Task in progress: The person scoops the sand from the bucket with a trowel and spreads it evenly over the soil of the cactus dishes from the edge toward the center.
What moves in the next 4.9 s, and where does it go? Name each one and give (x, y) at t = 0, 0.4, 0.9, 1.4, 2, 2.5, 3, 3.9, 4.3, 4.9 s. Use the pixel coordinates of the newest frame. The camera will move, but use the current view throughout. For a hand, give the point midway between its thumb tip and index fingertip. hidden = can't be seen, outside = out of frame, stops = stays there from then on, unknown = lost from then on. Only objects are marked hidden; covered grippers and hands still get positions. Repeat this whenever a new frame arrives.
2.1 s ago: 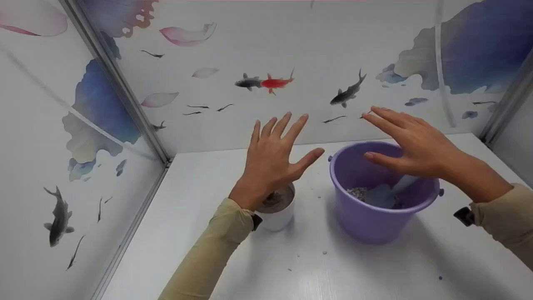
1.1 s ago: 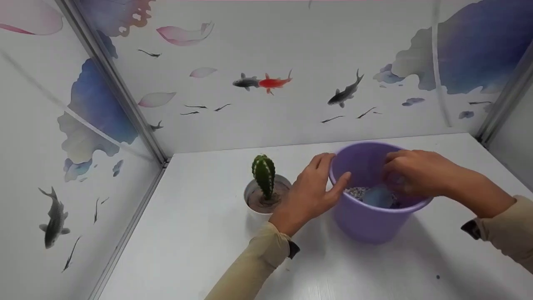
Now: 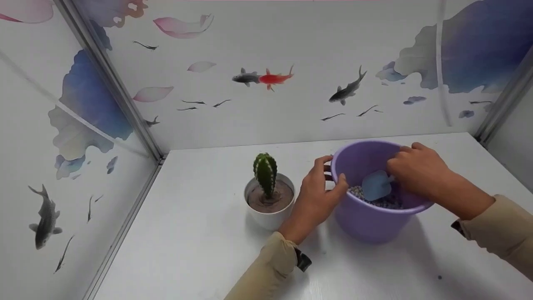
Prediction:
light blue trowel: (381, 184) (379, 186) (376, 190) (375, 194) (369, 196) (369, 193) (369, 189) (375, 177) (375, 174) (369, 164)
left hand: (342, 166) (342, 167) (342, 167) (342, 167) (342, 168) (342, 168) (342, 168) (342, 168) (341, 165) (334, 160)
right hand: (400, 179) (400, 182) (396, 188) (393, 193) (385, 200) (383, 194) (384, 188) (391, 179) (392, 176) (387, 166)

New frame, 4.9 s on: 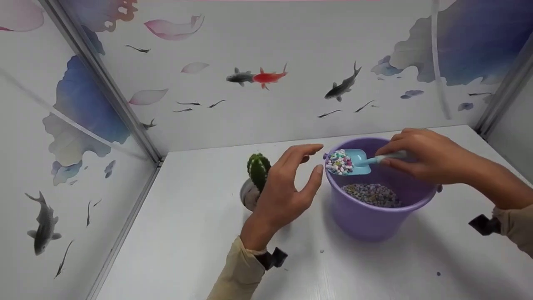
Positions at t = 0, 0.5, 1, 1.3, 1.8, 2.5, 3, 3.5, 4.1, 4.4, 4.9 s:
light blue trowel: (362, 162) (339, 162) (322, 168) (316, 169) (309, 170) (304, 172) (300, 171) (298, 172) (298, 170) (298, 168) (296, 166)
left hand: (325, 159) (278, 158) (237, 152) (251, 166) (255, 175) (264, 193) stops
right hand: (382, 163) (358, 163) (339, 168) (334, 170) (328, 169) (323, 170) (320, 169) (317, 169) (316, 167) (317, 166) (317, 162)

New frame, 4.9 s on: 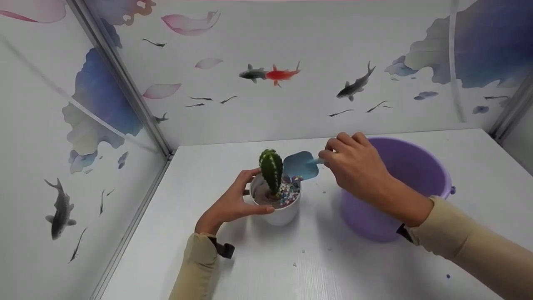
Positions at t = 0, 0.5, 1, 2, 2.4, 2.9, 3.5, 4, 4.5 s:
light blue trowel: (308, 163) (308, 162) (312, 159) (358, 146) (382, 155) (384, 167) (387, 169) (388, 173) (384, 182)
left hand: (272, 189) (272, 189) (270, 184) (267, 142) (291, 146) (325, 157) (348, 170) stops
right hand: (329, 160) (329, 158) (334, 160) (381, 152) (407, 162) (406, 168) (404, 165) (404, 166) (402, 176)

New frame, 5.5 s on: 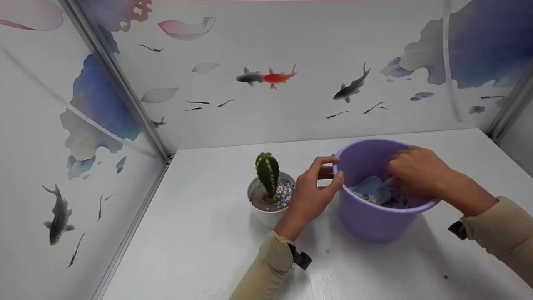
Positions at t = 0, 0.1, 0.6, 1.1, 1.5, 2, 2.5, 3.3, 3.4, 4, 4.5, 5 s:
light blue trowel: (376, 188) (375, 189) (374, 191) (374, 192) (372, 193) (372, 189) (375, 185) (379, 179) (380, 178) (381, 175) (378, 172) (375, 167)
left hand: (344, 169) (345, 168) (345, 168) (345, 168) (344, 168) (344, 168) (344, 168) (343, 168) (344, 168) (344, 168) (342, 166) (336, 159)
right hand: (397, 181) (396, 182) (395, 185) (396, 189) (391, 190) (386, 188) (391, 184) (399, 180) (401, 181) (402, 179) (399, 177) (395, 173)

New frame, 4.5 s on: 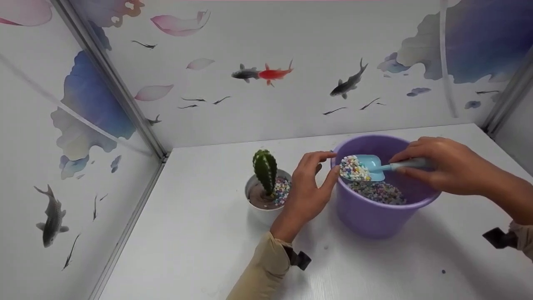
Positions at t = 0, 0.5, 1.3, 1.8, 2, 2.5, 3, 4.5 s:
light blue trowel: (376, 168) (373, 164) (343, 167) (331, 168) (327, 169) (323, 168) (317, 167) (306, 168)
left hand: (340, 162) (334, 156) (272, 152) (245, 152) (247, 159) (256, 175) (273, 189) (272, 189)
right hand: (397, 173) (393, 169) (363, 169) (352, 171) (347, 172) (342, 170) (336, 168) (325, 166)

